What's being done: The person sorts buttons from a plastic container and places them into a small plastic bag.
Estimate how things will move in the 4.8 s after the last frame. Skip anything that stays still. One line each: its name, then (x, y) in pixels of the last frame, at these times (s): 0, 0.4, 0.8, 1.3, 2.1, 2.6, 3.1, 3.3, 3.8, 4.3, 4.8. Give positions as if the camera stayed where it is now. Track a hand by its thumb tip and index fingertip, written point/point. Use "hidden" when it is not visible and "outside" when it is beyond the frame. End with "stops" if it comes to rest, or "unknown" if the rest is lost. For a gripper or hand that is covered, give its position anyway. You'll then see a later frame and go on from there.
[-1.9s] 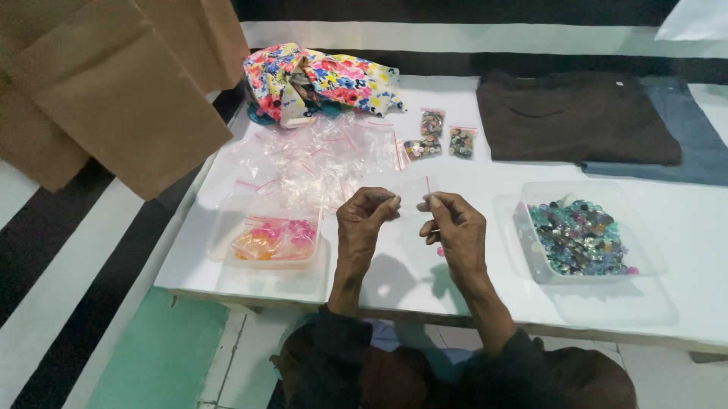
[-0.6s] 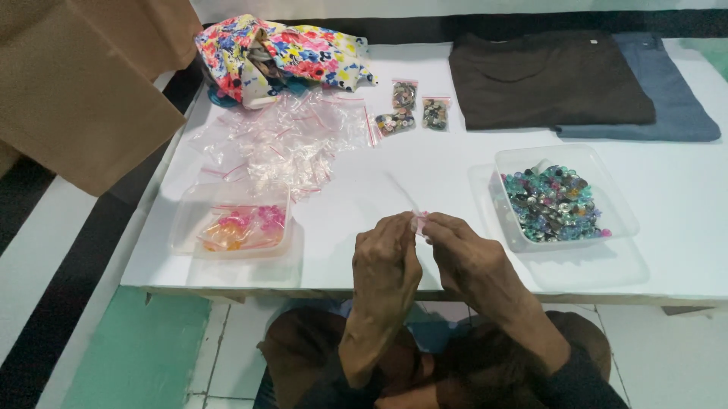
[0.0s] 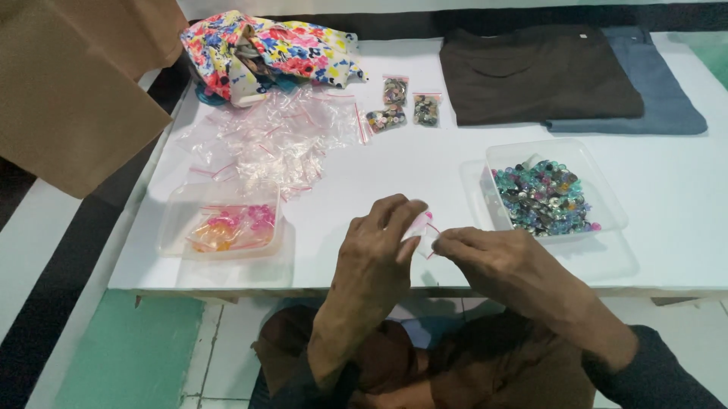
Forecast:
small clear zip bag with red seal: (421, 232) (420, 253) (420, 273) (412, 237) (400, 225) (392, 228) (400, 216) (406, 215) (439, 201) (459, 196) (381, 199)
pale blue button: hidden (422, 223) (422, 223) hidden hidden hidden (428, 207) hidden hidden hidden hidden
left hand: (414, 239)/(421, 213) (388, 285)/(421, 274) (409, 293)/(418, 283) (408, 251)/(403, 254) (388, 235)/(385, 235) (391, 223)/(388, 219) (395, 216)/(395, 215) (406, 216)/(404, 216) (437, 195)/(435, 196) (455, 190)/(455, 192) (377, 191)/(377, 193)
right hand: (462, 254)/(436, 247) (462, 277)/(446, 271) (465, 285)/(438, 268) (416, 269)/(417, 200) (418, 228)/(409, 227) (424, 229)/(425, 224) (430, 212)/(417, 191) (432, 213)/(424, 212) (511, 188)/(504, 177) (485, 197)/(487, 170) (421, 222)/(415, 209)

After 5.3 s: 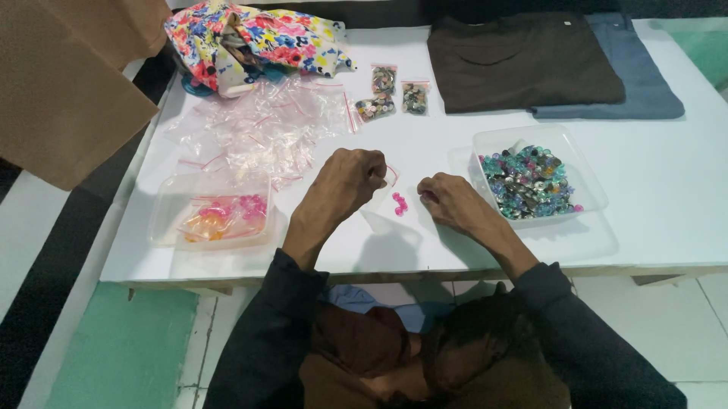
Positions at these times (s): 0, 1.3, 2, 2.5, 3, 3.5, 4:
bunch of pink buttons: (400, 204) (400, 204) (416, 196) (394, 161) (383, 190) (374, 187) (375, 198)
left hand: (378, 180)/(379, 182) (365, 178)/(362, 178) (372, 183)/(372, 184) (376, 182)/(377, 183) (375, 186)/(373, 182) (364, 183)/(363, 182) (374, 178)/(373, 179)
right hand: (423, 197)/(419, 193) (404, 168)/(401, 161) (415, 200)/(411, 192) (396, 165)/(396, 154) (391, 171)/(385, 158) (401, 192)/(400, 181) (390, 190)/(388, 171)

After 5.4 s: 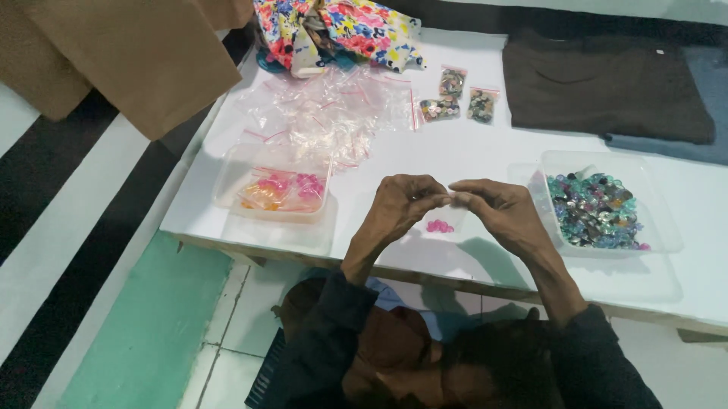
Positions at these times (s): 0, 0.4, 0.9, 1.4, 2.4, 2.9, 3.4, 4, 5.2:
small clear zip bag with red seal: (441, 216) (433, 193) (399, 181) (293, 158) (276, 179) (286, 179) (288, 182) (273, 182) (273, 182)
bunch of pink buttons: (439, 227) (436, 213) (410, 185) (280, 165) (263, 174) (277, 176) (277, 179) hidden hidden
left hand: (447, 200)/(449, 198) (426, 176)/(425, 175) (375, 184)/(371, 180) (265, 191)/(227, 171) (267, 202)/(259, 198) (266, 192)/(275, 181) (268, 184)/(277, 174) (393, 186)/(403, 181) (573, 194)/(575, 191)
right hand: (458, 196)/(451, 186) (445, 205)/(442, 198) (420, 177)/(420, 163) (281, 142)/(278, 127) (281, 171)/(258, 165) (302, 191)/(290, 188) (299, 186)/(287, 184) (401, 178)/(396, 171) (597, 196)/(593, 188)

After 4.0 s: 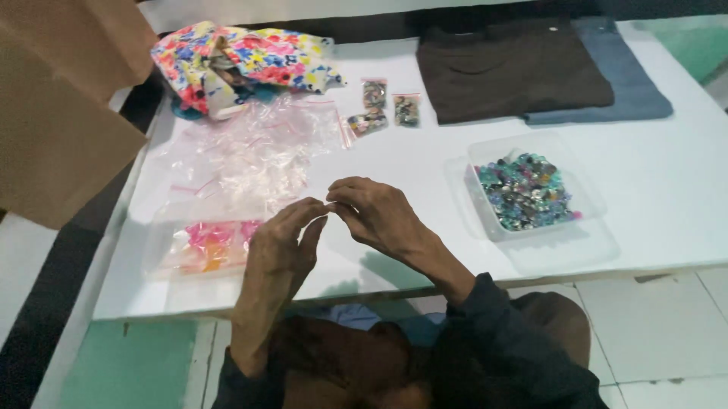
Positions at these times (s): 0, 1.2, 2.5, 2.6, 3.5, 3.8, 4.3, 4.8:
left hand: (325, 219)/(334, 212) (505, 178)/(507, 175) (501, 183)/(510, 172) (503, 184)/(512, 173) (525, 149)/(521, 147) (519, 137)/(515, 139) (509, 149)/(514, 147) (524, 161)/(523, 152)
right hand: (334, 207)/(329, 201) (527, 174)/(522, 167) (518, 166)/(516, 155) (519, 167)/(513, 158) (536, 161)/(528, 155) (515, 167)/(514, 166) (537, 156)/(530, 158) (525, 152)/(521, 149)

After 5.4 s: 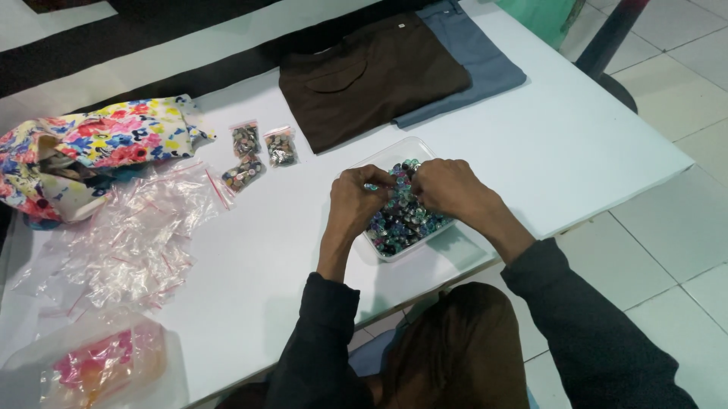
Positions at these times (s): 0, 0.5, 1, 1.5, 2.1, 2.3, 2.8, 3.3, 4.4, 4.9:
few translucent pink buttons: (395, 175) (401, 172) (297, 237) (268, 263) (272, 263) (272, 262) (268, 266) (276, 264) stops
left hand: (391, 195)/(396, 185) (401, 176)/(401, 166) (294, 243)/(285, 236) (264, 268)/(253, 253) (266, 272)/(248, 251) (267, 272)/(248, 252) (266, 271)/(249, 252) (252, 278)/(239, 248) (350, 195)/(357, 184) (360, 199)/(359, 179)
right hand: (422, 197)/(421, 194) (409, 179)/(402, 171) (299, 245)/(295, 240) (266, 268)/(263, 254) (270, 272)/(265, 248) (267, 271)/(261, 254) (266, 268)/(261, 254) (266, 277)/(264, 249) (392, 185)/(381, 183) (374, 186)/(374, 187)

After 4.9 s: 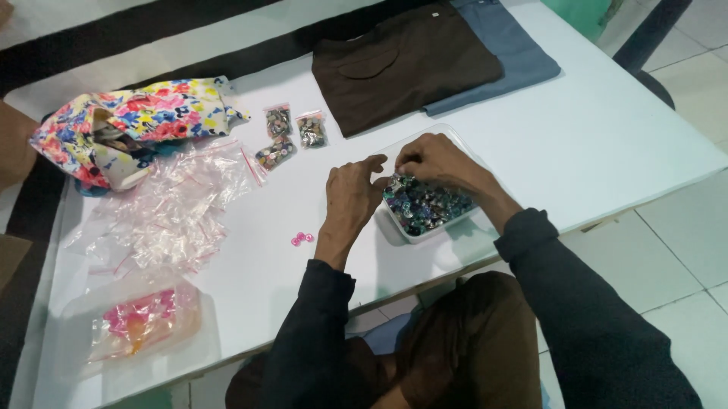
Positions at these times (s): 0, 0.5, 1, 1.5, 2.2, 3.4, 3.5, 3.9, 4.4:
left hand: (384, 179)/(385, 160) (384, 176)/(391, 172) (384, 175)/(390, 172) (385, 175)/(389, 167) (387, 177)/(390, 167) (296, 250)/(296, 245) (293, 252)/(292, 246) (289, 255)/(284, 243) (293, 254)/(280, 231)
right hand: (399, 167)/(398, 169) (396, 171)/(390, 175) (425, 180)/(416, 179) (415, 157)/(414, 160) (411, 170)/(411, 170) (305, 249)/(299, 244) (300, 254)/(295, 246) (301, 252)/(297, 234) (302, 254)/(299, 224)

